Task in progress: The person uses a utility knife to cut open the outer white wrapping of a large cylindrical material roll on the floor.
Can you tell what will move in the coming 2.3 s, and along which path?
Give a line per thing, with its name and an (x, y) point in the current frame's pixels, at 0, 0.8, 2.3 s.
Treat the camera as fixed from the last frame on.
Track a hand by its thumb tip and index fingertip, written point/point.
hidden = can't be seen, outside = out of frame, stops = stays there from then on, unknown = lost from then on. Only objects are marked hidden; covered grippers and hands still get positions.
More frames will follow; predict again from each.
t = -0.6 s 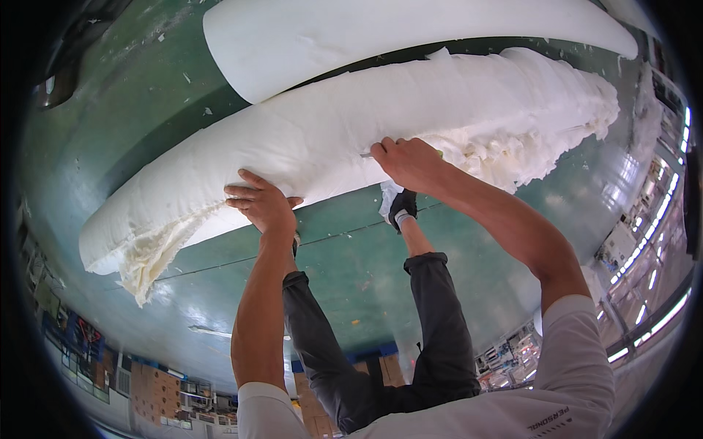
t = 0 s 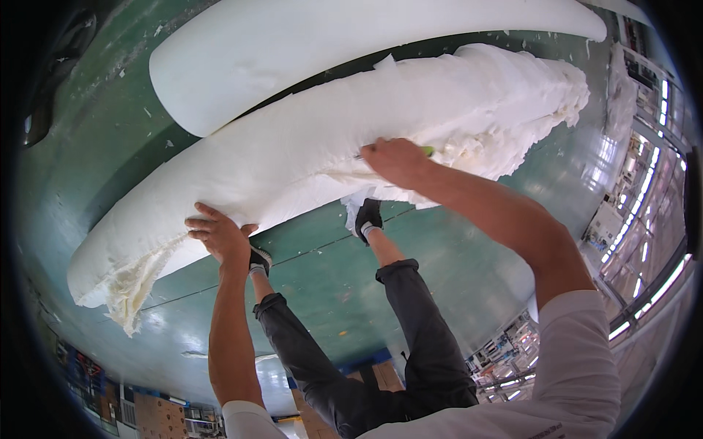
green and black utility knife: (398, 153) hidden (413, 144)
right hand: (379, 164)/(374, 153) (520, 149)/(514, 138) (396, 151)/(402, 148)

